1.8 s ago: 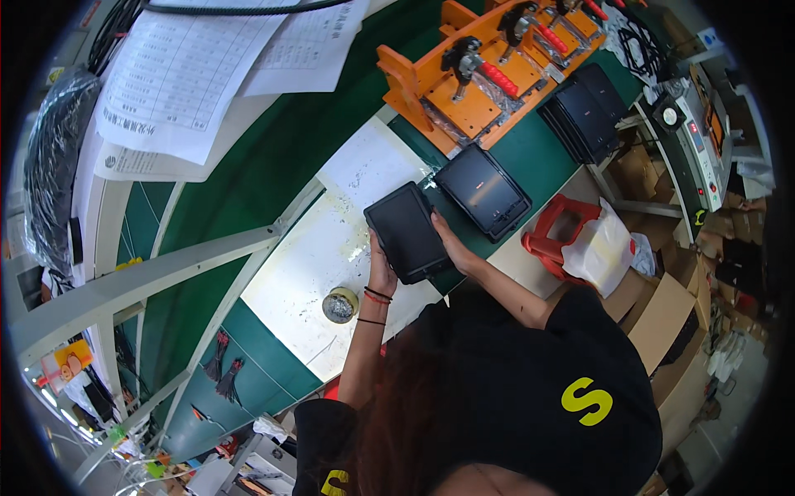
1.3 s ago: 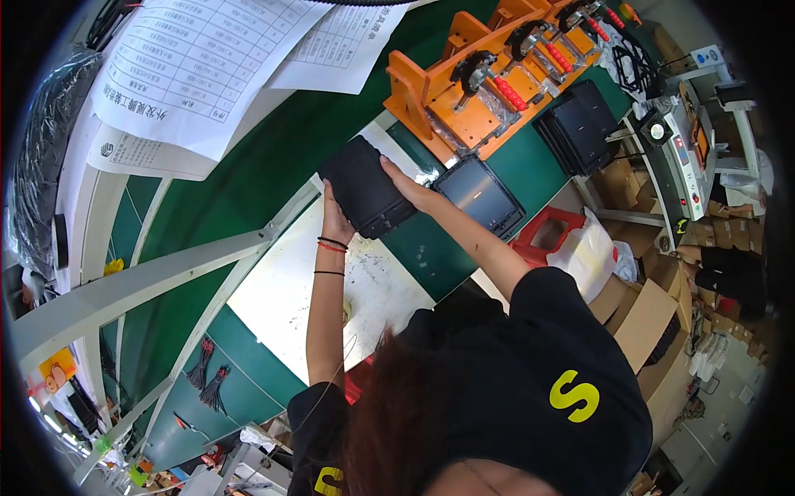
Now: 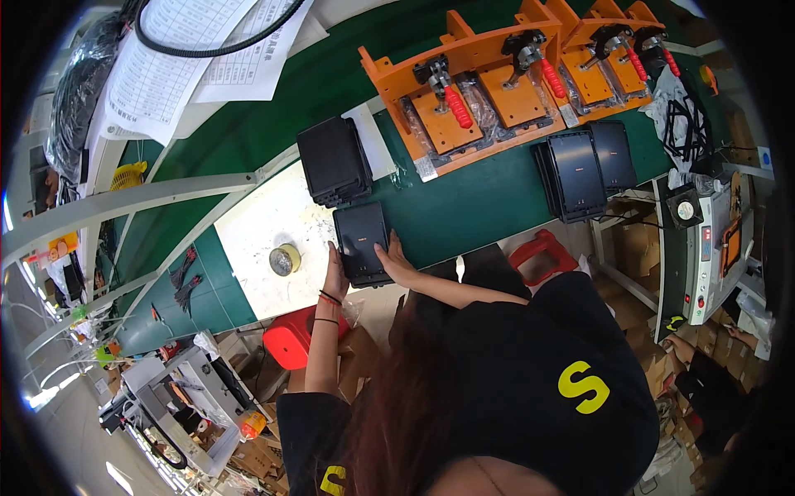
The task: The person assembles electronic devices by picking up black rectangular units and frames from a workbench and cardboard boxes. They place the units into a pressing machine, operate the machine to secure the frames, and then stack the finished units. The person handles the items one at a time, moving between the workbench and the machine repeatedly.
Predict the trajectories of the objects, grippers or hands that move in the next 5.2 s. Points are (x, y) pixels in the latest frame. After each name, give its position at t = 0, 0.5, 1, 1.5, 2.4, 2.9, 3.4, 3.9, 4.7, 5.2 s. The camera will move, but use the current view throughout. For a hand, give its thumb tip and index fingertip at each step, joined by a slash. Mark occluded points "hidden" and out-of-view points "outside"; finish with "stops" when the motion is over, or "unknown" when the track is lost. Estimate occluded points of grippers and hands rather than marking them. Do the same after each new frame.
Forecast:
stack of black tablet cases: (570, 175) (570, 175) (570, 175) (570, 175) (555, 175) (491, 180) (493, 174) (497, 189) (499, 191) (419, 241)
left hand: (329, 241)/(355, 237) (334, 271)/(361, 278) (333, 266)/(364, 267) (325, 277)/(340, 271) (515, 164)/(530, 168) (442, 180)/(459, 179) (452, 169)/(465, 164) (465, 203)/(449, 195) (455, 177)/(481, 174) (367, 233)/(399, 221)
right hand: (374, 244)/(394, 231) (376, 211)/(385, 197) (373, 211)/(370, 202) (431, 204)/(433, 184) (569, 194)/(558, 185) (527, 190)/(516, 182) (509, 171)/(508, 153) (518, 205)/(520, 184) (521, 165)/(503, 167) (444, 202)/(420, 212)

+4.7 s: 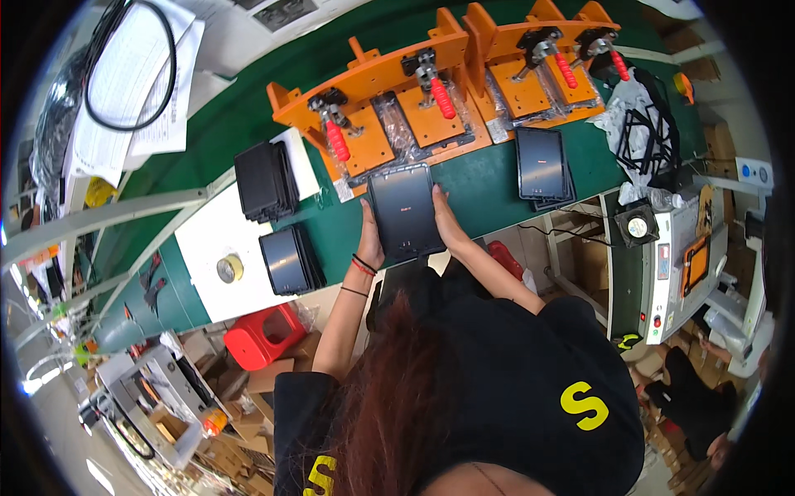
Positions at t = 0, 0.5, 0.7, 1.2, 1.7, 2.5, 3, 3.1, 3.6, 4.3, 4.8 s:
stack of black tablet cases: (405, 212) (317, 260) (273, 276) (271, 261) (275, 255) (274, 257) (266, 263) (258, 265) (215, 238) (329, 265) (342, 236)
left hand: (364, 199)/(396, 194) (279, 251)/(311, 240) (242, 267)/(271, 257) (244, 242)/(279, 244) (251, 241)/(276, 239) (252, 244)/(273, 238) (247, 259)/(266, 250) (240, 265)/(259, 253) (203, 237)/(220, 231) (306, 262)/(320, 249) (333, 246)/(319, 242)
right hand: (435, 185)/(425, 185) (347, 224)/(333, 231) (295, 242)/(290, 245) unknown

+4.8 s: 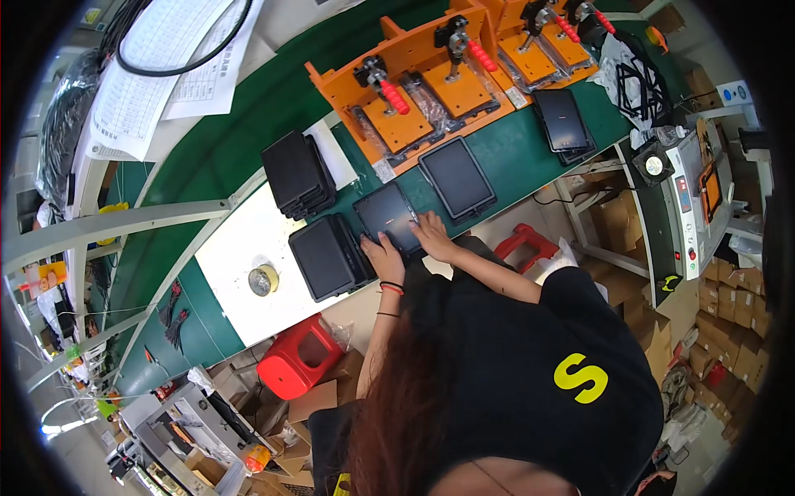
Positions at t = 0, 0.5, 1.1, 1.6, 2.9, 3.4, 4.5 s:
stack of black tablet cases: (457, 179) (457, 179) (457, 179) (446, 195) (387, 231) stops
stack of black tablet cases: (563, 124) (563, 124) (563, 124) (563, 124) (563, 124) (549, 132) (547, 213)
left hand: (380, 232)/(362, 234) (399, 262)/(417, 255) (414, 230)/(425, 228) (423, 202)/(414, 193) (483, 164)/(491, 168) (522, 108)/(529, 121) (509, 200)/(517, 183)
right hand: (410, 225)/(414, 213) (363, 216)/(363, 192) (485, 153)/(493, 142) (471, 196)/(471, 181) (606, 140)/(595, 132) (562, 112)/(560, 133) (534, 157)/(505, 151)

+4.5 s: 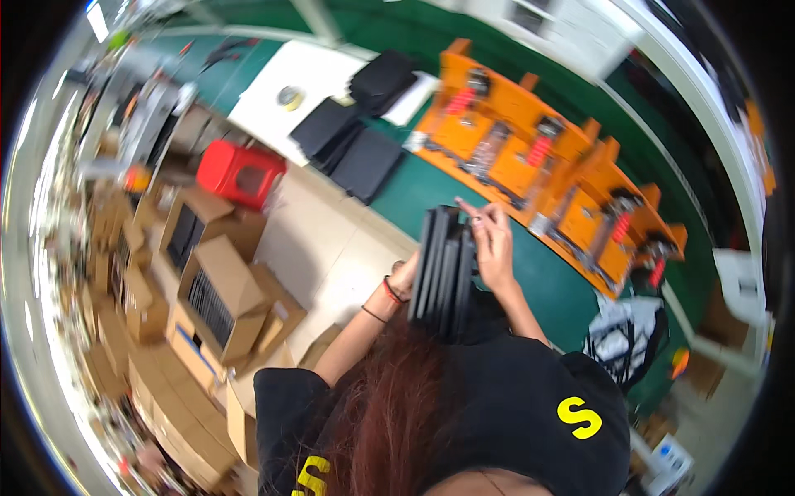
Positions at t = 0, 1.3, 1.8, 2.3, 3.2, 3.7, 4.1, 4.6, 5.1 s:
stack of black tablet cases: (442, 273) (177, 219) (143, 238) (158, 220) (189, 222) (187, 234) stops
left hand: (439, 241)/(460, 247) (198, 232)/(208, 218) (164, 249)/(167, 235) (167, 237)/(179, 237) (203, 243)/(218, 236) (209, 253)/(227, 249) (212, 239)/(221, 243) (277, 198)/(280, 203) (346, 178)/(355, 170)
right hand: (476, 223)/(470, 201) (197, 203)/(185, 216) (150, 222)/(160, 231) (169, 214)/(182, 213) (193, 226)/(197, 217) (195, 208)/(197, 200) (288, 221)/(299, 223) (327, 278)/(335, 283) (392, 204)/(398, 206)

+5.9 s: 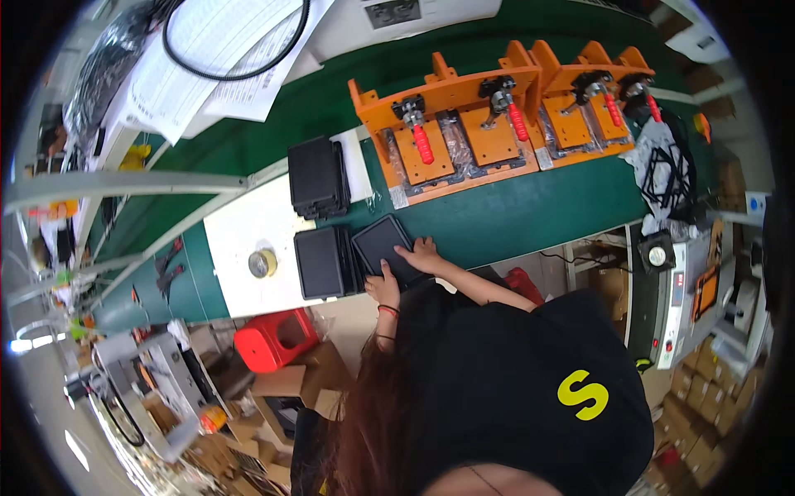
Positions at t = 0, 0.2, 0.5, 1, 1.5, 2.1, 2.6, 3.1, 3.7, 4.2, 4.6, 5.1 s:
stack of black tablet cases: (388, 249) (387, 252) (399, 250) (395, 253) (413, 241) (386, 366) (318, 438) (280, 449) (269, 449) (317, 439) (320, 427) (298, 409)
left hand: (382, 258)/(365, 275) (376, 264)/(365, 279) (373, 261)/(377, 266) (369, 254)/(367, 268) (394, 249)/(412, 234) (385, 334)/(403, 311) (318, 416)/(318, 398) (288, 430)/(282, 415) (280, 451)/(280, 437) (311, 440)/(316, 439) (318, 430)/(325, 434) (306, 401)/(311, 400)
right hand: (393, 247)/(418, 243) (397, 247)/(415, 240) (403, 244)/(421, 238) (401, 252)/(419, 242) (424, 256)/(441, 221) (323, 329)/(318, 332) (271, 430)/(283, 430) (250, 457)/(257, 458) (256, 456)/(249, 446) (314, 437)/(316, 422) (320, 428)/(317, 412) (282, 379)/(286, 374)

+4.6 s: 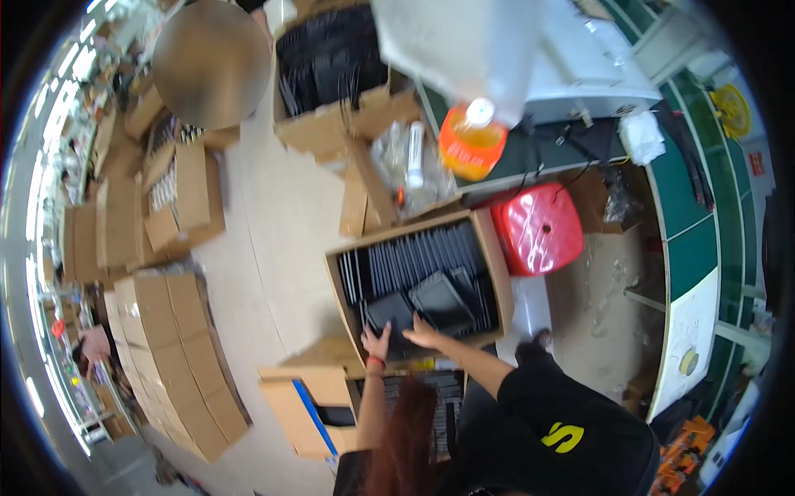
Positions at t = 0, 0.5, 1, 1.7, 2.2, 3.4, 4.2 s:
stack of black tablet cases: (391, 322) (437, 296) hidden hidden hidden hidden hidden
left hand: (388, 323)/(364, 320) (463, 316)/(457, 317) (601, 372)/(592, 368) (599, 470)/(595, 464) (573, 466)/(568, 461) (556, 475)/(558, 472) outside
right hand: (399, 332)/(416, 311) (563, 336)/(553, 326) (527, 473)/(522, 470) (539, 474)/(538, 468) outside outside outside/(466, 495)

